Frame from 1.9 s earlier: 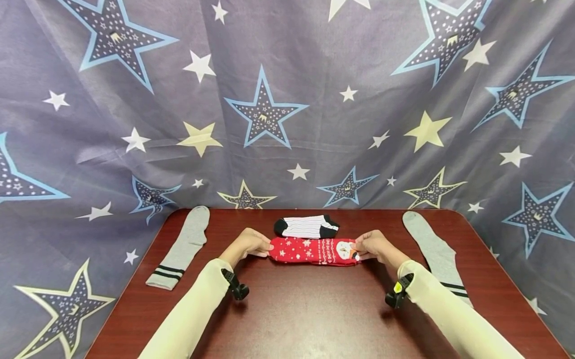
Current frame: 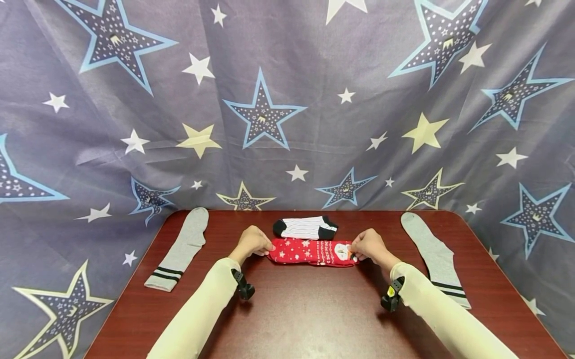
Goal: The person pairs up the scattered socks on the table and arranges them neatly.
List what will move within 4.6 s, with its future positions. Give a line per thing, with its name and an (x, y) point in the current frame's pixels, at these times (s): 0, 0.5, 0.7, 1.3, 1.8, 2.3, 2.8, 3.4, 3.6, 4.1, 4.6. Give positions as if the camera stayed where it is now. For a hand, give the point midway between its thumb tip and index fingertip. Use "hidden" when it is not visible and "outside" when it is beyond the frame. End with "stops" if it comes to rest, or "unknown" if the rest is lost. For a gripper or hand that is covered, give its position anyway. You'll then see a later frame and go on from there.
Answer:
left hand: (267, 247) (266, 248) (266, 248) (264, 248) (263, 248) (263, 248) (264, 248) (263, 234) (273, 224) (321, 222) (370, 235)
right hand: (343, 248) (343, 249) (343, 249) (342, 247) (341, 246) (341, 247) (341, 247) (347, 239) (357, 232) (392, 221) (424, 225)

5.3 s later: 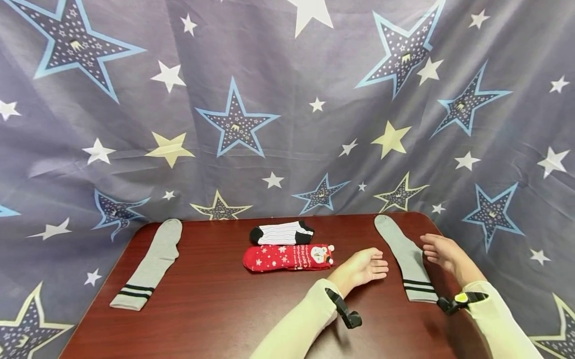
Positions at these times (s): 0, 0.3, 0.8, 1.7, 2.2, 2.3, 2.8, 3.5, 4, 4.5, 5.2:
gray sock with black stripes: (408, 256) (408, 256) (408, 256) (399, 259) (397, 258) (396, 257) (394, 259) (390, 268) (389, 264) (382, 251) (365, 237)
left hand: (374, 253) (378, 253) (380, 251) (377, 254) (376, 252) (375, 252) (371, 251) (371, 249) (369, 243) (358, 228) (338, 214)
right hand: (415, 236) (416, 243) (411, 251) (401, 254) (395, 252) (394, 254) (388, 260) (384, 272) (385, 273) (375, 258) (361, 250)

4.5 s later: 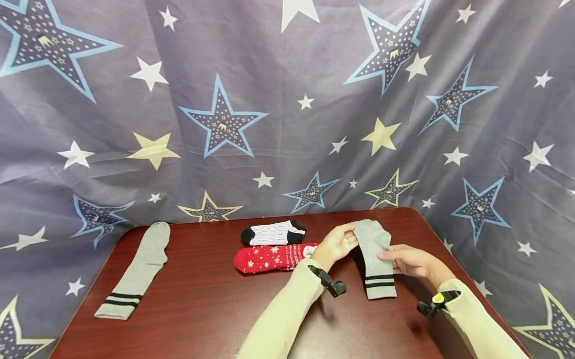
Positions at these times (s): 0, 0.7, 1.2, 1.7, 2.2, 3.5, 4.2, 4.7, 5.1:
gray sock with black stripes: (375, 249) (357, 235) (342, 231) (332, 234) (323, 238) (306, 252) (301, 261) stops
left hand: (351, 226) (330, 213) (307, 212) (292, 215) (279, 222) (248, 238) (246, 245) (245, 253) (239, 253)
right hand: (368, 255) (354, 248) (346, 246) (338, 245) (332, 249) (322, 260) (315, 260) (322, 261) (328, 257)

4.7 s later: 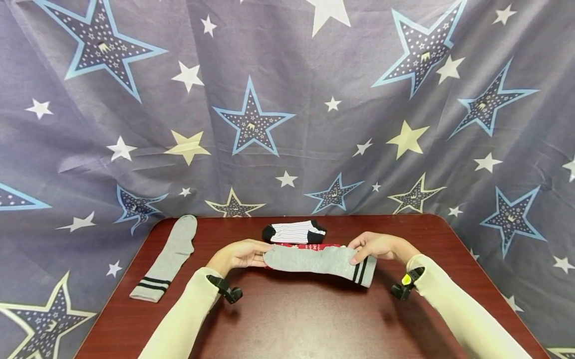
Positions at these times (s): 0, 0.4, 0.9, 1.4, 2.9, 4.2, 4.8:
gray sock with black stripes: (320, 260) (317, 259) (310, 255) (307, 263) (304, 279) (302, 285) (302, 287)
left hand: (266, 248) (260, 248) (253, 251) (248, 257) (242, 274) (242, 278) (244, 284)
right hand: (341, 261) (347, 258) (343, 251) (339, 255) (339, 272) (336, 277) (336, 279)

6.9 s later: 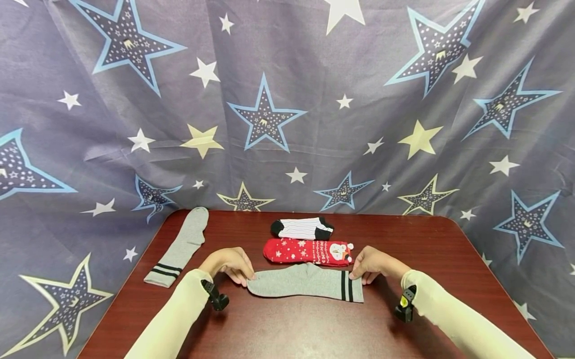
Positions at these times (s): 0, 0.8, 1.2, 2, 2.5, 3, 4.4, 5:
left hand: (248, 277) (247, 278) (247, 278) (247, 279) (247, 279) (244, 270) (154, 249) (159, 254)
right hand: (345, 276) (346, 276) (347, 277) (347, 276) (347, 276) (339, 251) (217, 237) (202, 249)

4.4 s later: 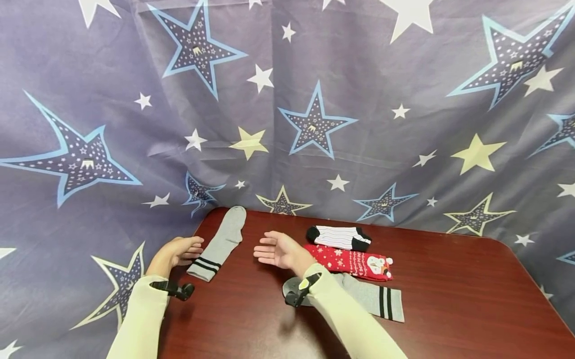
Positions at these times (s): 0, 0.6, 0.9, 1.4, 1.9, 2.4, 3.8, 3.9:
gray sock with black stripes: (223, 242) (223, 242) (223, 242) (231, 243) (234, 240) (237, 241) (254, 237) (254, 237)
left hand: (196, 243) (200, 248) (204, 249) (210, 252) (215, 246) (220, 249) (245, 245) (244, 245)
right hand: (256, 237) (240, 248) (239, 248) (240, 247) (243, 247) (241, 250) (258, 249) (259, 250)

